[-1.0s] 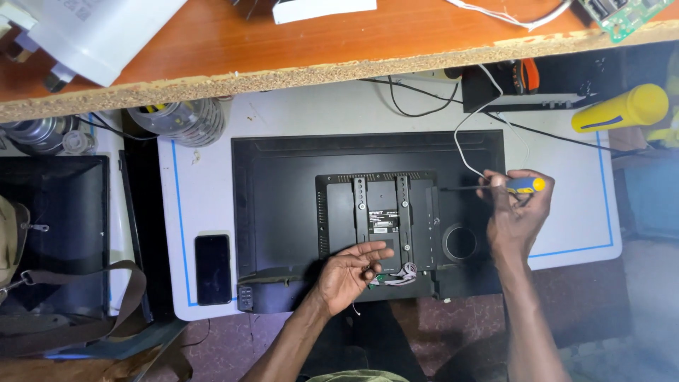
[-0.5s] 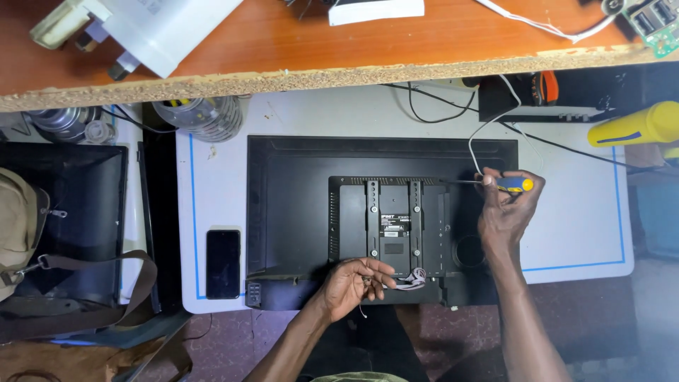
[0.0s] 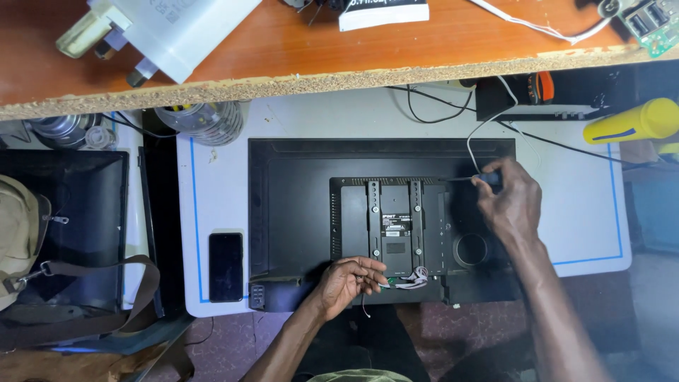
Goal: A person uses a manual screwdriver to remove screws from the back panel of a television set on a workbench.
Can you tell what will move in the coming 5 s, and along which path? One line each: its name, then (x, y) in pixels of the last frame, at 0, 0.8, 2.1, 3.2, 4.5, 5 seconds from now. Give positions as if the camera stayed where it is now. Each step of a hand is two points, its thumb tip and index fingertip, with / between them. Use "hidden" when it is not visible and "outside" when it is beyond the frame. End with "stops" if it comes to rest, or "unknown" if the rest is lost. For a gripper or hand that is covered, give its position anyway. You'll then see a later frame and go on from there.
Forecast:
blue and yellow screwdriver: (480, 178) (484, 173) (481, 160) (494, 262) (453, 223) (494, 264)
black TV back cover with mounting brackets: (394, 240) (394, 240) (394, 240) (394, 240) (389, 258) (395, 257)
left hand: (366, 272)/(384, 268) (359, 279)/(376, 273) (341, 269)/(361, 274) (407, 237)/(414, 236) (334, 258)/(328, 269) (341, 262)/(318, 279)
right hand: (475, 180)/(492, 167) (503, 188)/(477, 170) (458, 169)/(464, 168) (449, 252)/(450, 245) (426, 242)/(445, 244) (461, 275)/(478, 278)

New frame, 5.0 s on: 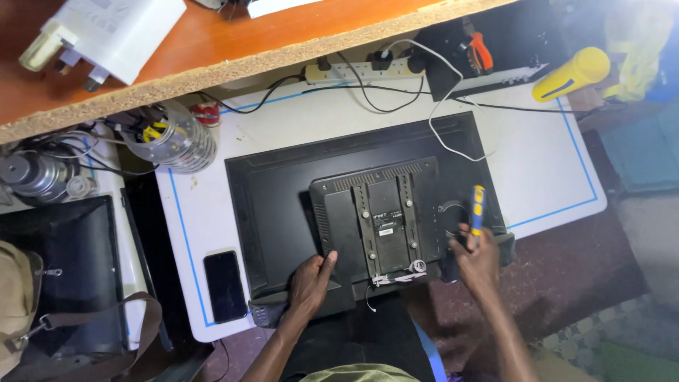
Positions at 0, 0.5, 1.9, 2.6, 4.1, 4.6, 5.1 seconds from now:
blue and yellow screwdriver: (476, 225) (463, 258) (389, 261) (454, 295) (444, 226) (430, 220) (470, 209)
black TV back cover with mounting brackets: (384, 239) (384, 238) (390, 227) (391, 228) (394, 232) stops
wire bundle with small green circuit board: (401, 276) (401, 276) (417, 245) (434, 255) (428, 251) (421, 254) (439, 250)
left hand: (335, 254)/(317, 275) (339, 251)/(332, 276) (344, 240)/(338, 271) (345, 239)/(330, 268) (348, 244)/(342, 274) (350, 244)/(344, 274) (352, 243)/(335, 271)
right hand: (449, 243)/(464, 241) (473, 275)/(470, 259) (398, 269)/(396, 264) (466, 304)/(454, 292) (448, 251)/(455, 250) (433, 247)/(433, 252) (466, 230)/(476, 236)

